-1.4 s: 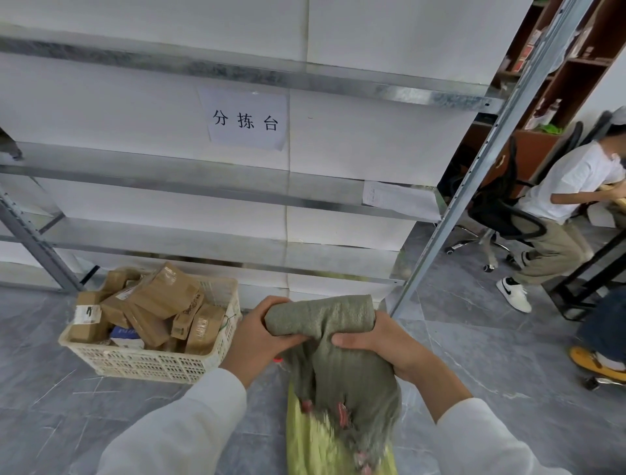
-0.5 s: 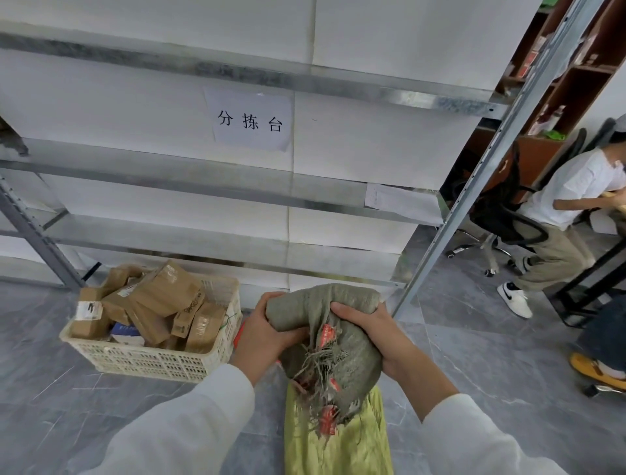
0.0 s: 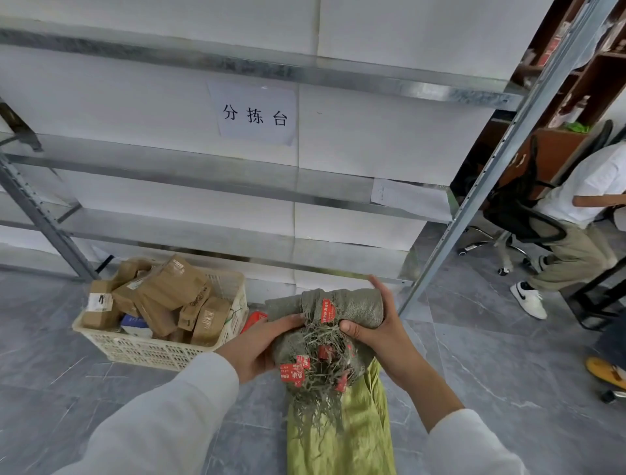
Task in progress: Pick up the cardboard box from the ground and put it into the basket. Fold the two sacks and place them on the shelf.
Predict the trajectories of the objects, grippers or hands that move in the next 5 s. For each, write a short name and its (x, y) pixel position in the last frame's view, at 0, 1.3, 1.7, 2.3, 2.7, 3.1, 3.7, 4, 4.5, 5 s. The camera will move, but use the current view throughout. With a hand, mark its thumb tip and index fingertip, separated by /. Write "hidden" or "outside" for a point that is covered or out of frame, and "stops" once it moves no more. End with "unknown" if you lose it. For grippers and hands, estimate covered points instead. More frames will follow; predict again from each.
gray-green woven sack: (325, 338) (336, 211) (339, 184) stops
left hand: (308, 325)/(309, 330) (325, 197)/(315, 184) (327, 167)/(318, 167) (313, 166)/(307, 164) (317, 180)/(314, 176) (344, 208)/(340, 200) (364, 373)/(357, 354) (350, 449)/(349, 430) outside outside
right hand: (338, 329)/(362, 278) (349, 199)/(352, 196) (345, 176)/(349, 172) (344, 169)/(359, 169) (338, 181)/(347, 175) (354, 217)/(362, 208) (397, 388)/(400, 369) (395, 465)/(396, 445) outside outside

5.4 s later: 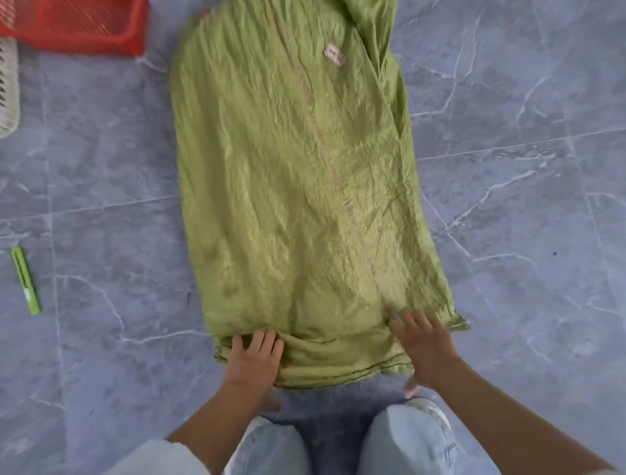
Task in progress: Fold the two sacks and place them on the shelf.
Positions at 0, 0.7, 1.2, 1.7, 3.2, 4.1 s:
yellow-green woven sack: (305, 196) (336, 119) outside outside outside outside

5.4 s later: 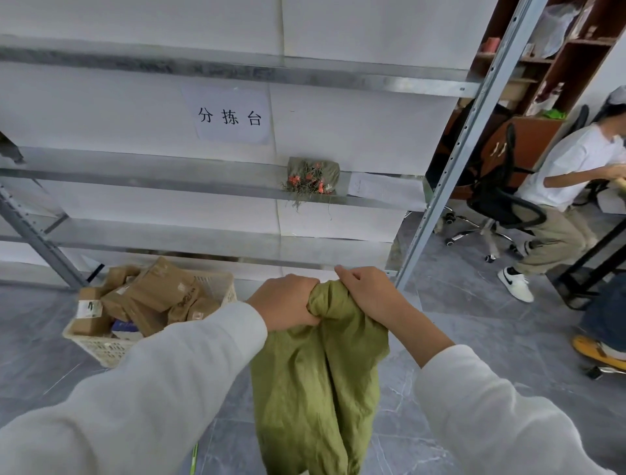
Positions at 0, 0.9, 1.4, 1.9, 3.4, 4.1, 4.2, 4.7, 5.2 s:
yellow-green woven sack: (319, 377) (329, 360) (313, 335) (333, 348) (319, 342) (303, 333) (300, 334) (288, 338) (292, 341)
left hand: (322, 318)/(313, 306) (318, 304)/(319, 283) (326, 301)/(322, 288) (327, 293)/(328, 269) (293, 271)/(287, 241) (269, 268)/(266, 263) (266, 269)/(266, 269) (273, 280)/(257, 245) (272, 271)/(257, 247)
right hand: (336, 264)/(353, 290) (338, 277)/(340, 302) (343, 296)/(352, 275) (352, 287)/(357, 279) (358, 268)/(360, 268) (364, 284)/(369, 255) (360, 282)/(369, 251) (358, 271)/(360, 269) (355, 270)/(362, 265)

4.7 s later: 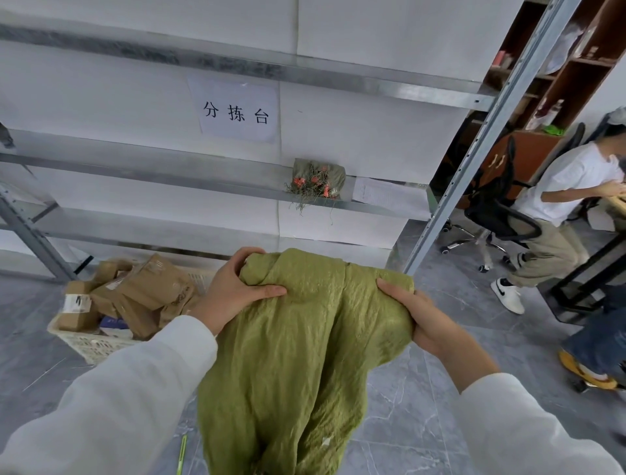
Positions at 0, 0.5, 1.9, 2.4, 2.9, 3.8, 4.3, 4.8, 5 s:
yellow-green woven sack: (298, 353) (303, 356) (325, 352) (320, 329) (315, 324) (330, 274) (342, 217) (299, 177) (273, 168)
left hand: (286, 292)/(269, 253) (287, 283)/(269, 255) (278, 278)/(267, 266) unknown
right hand: (375, 286)/(372, 282) (371, 284)/(375, 278) (384, 296)/(381, 275) (362, 300)/(386, 257) (359, 292)/(363, 272) (360, 269)/(389, 252) (370, 211)/(381, 205) (328, 176)/(342, 160) (305, 169)/(314, 152)

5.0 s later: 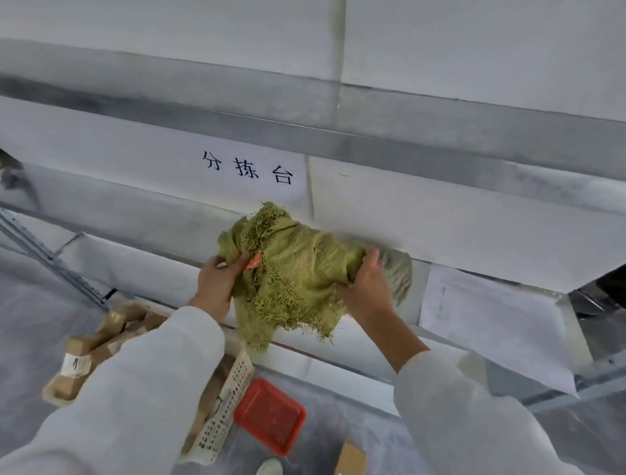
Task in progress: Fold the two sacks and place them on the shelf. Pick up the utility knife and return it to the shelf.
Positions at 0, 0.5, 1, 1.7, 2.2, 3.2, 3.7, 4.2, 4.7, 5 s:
yellow-green woven sack: (286, 274) (286, 260) (286, 255) stops
left hand: (247, 258)/(238, 256) (259, 253)/(242, 239) (244, 250)/(231, 243) outside/(50, 470) outside outside outside outside outside outside
right hand: (338, 284)/(357, 258) (326, 257)/(337, 249) (319, 268)/(331, 231) outside/(116, 461) outside outside outside outside outside outside

